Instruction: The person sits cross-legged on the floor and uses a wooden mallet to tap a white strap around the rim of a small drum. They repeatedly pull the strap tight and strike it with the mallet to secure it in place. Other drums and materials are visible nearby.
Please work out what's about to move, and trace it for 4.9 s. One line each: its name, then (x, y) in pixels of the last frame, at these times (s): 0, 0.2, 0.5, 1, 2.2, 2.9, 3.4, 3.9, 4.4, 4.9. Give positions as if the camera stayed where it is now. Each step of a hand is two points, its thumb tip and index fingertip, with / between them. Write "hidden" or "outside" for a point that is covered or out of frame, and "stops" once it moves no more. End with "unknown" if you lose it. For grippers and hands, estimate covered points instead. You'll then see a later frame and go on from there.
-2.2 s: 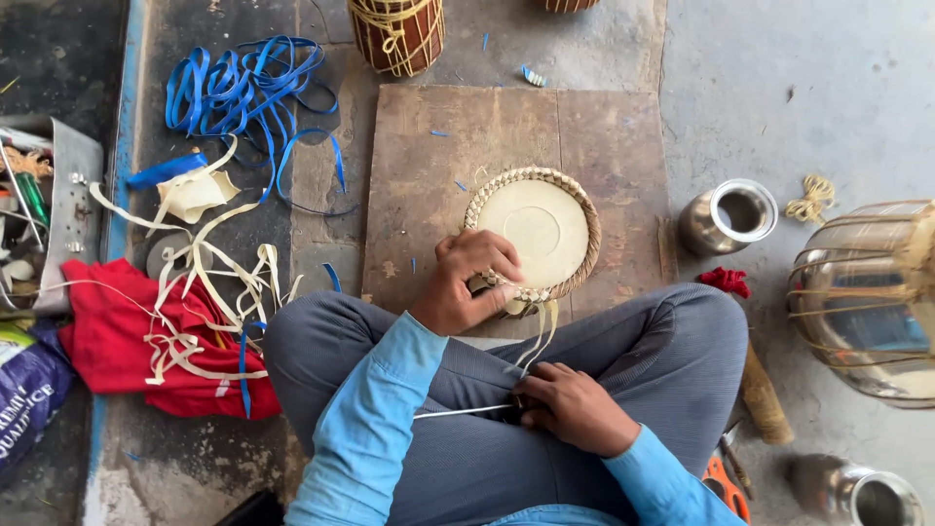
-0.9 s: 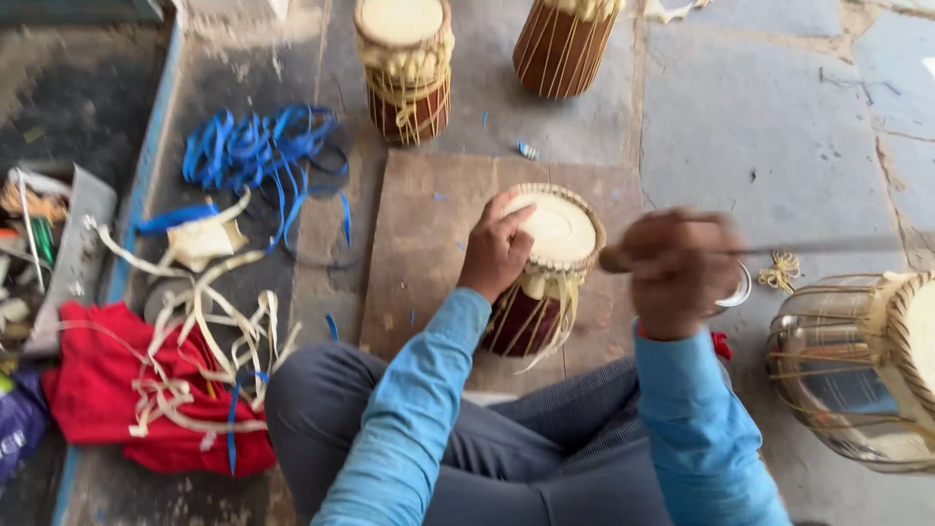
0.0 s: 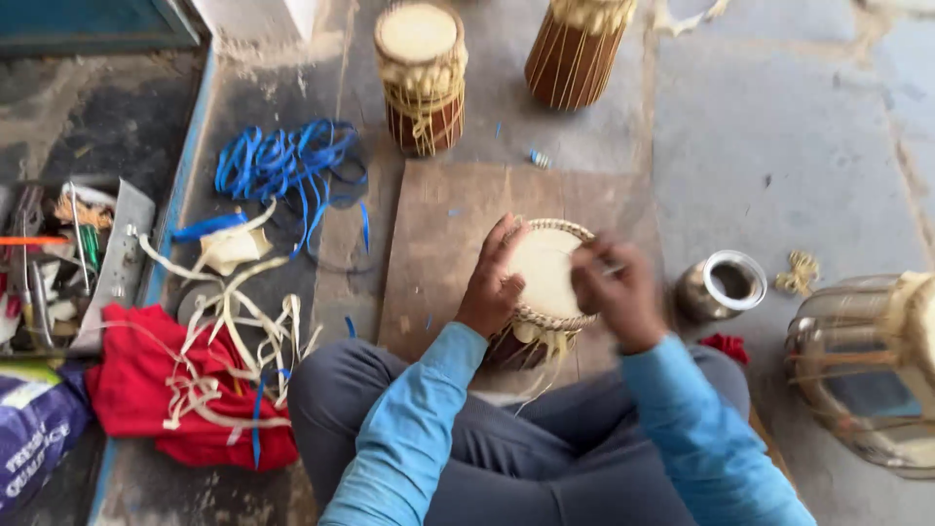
awl with wrapped wooden handle: (614, 270) (698, 247) (642, 266) (655, 254) hidden (633, 252) (553, 197) (547, 181) (581, 242) (576, 250)
left hand: (521, 277)/(524, 228) (502, 272)/(503, 229) (502, 266)/(505, 233) (503, 265)/(507, 239) (544, 313)/(547, 293) (550, 307)/(554, 282) (543, 296)/(544, 271) (537, 291)/(541, 265) (544, 301)/(546, 279) (536, 310)/(535, 294)
right hand: (587, 254)/(589, 263) (662, 255)/(672, 246) (631, 284)/(645, 258) (667, 284)/(681, 257) unknown

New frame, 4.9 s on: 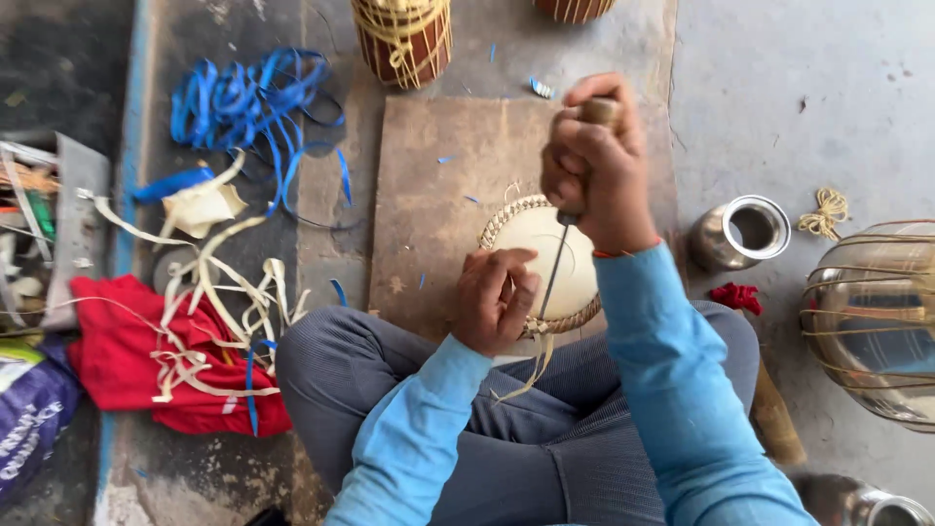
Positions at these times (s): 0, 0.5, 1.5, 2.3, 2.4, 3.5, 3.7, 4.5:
small drum with braided rim: (542, 264) (556, 264) (556, 264) (556, 264) (556, 264) (556, 264) (556, 264) (564, 288)
awl with wrapped wooden handle: (571, 212) (580, 202) (605, 220) (605, 220) (605, 220) (605, 220) (605, 220) (654, 220)
white lacing strap: (538, 367) (534, 365) (539, 356) (537, 373) (541, 371) (554, 367) (546, 363) (584, 373)
left hand: (526, 275)/(526, 256) (544, 339)/(532, 349) (543, 369)/(535, 360) (545, 376)/(551, 358) (535, 358)/(538, 347) (535, 333)/(532, 329) (535, 328)/(524, 327) (561, 355)/(593, 348)
right hand: (583, 125)/(590, 103) (570, 197)/(583, 159) (568, 354)/(569, 346) (555, 376)/(562, 369) (567, 364)/(571, 359) (533, 459)/(525, 446) (589, 352)/(595, 339) (674, 139)/(664, 72)

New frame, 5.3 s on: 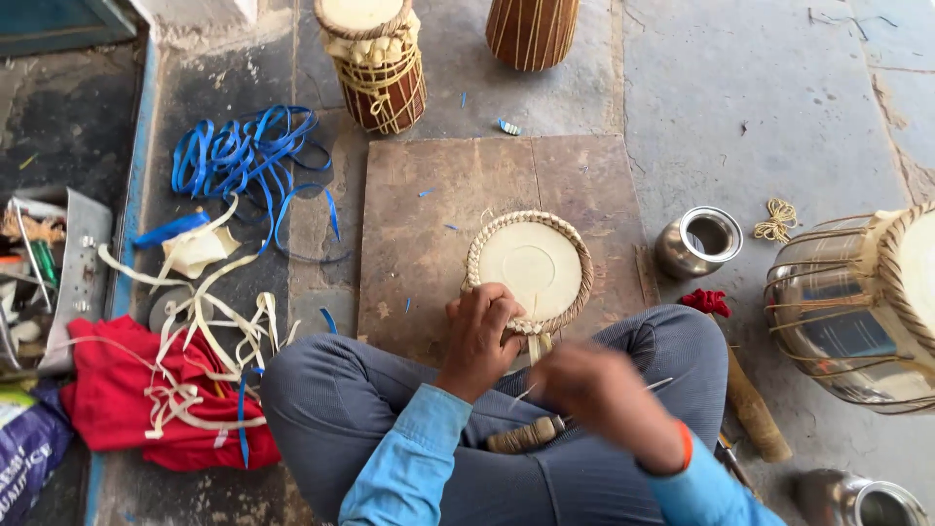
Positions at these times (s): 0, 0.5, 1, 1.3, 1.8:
small drum with braided rim: (529, 273) (529, 269) (535, 272) (531, 272) (534, 239)
white lacing strap: (538, 355) (543, 342) (538, 336) (552, 337) (579, 264)
left hand: (523, 338)/(521, 313) (525, 338)/(521, 320) (529, 337)/(525, 320) (542, 348)/(528, 320) (551, 283)/(537, 254)
right hand: (543, 392)/(544, 378) (556, 294)/(560, 303) (534, 319)/(540, 310) (577, 285)/(564, 285) (553, 258)/(549, 253)

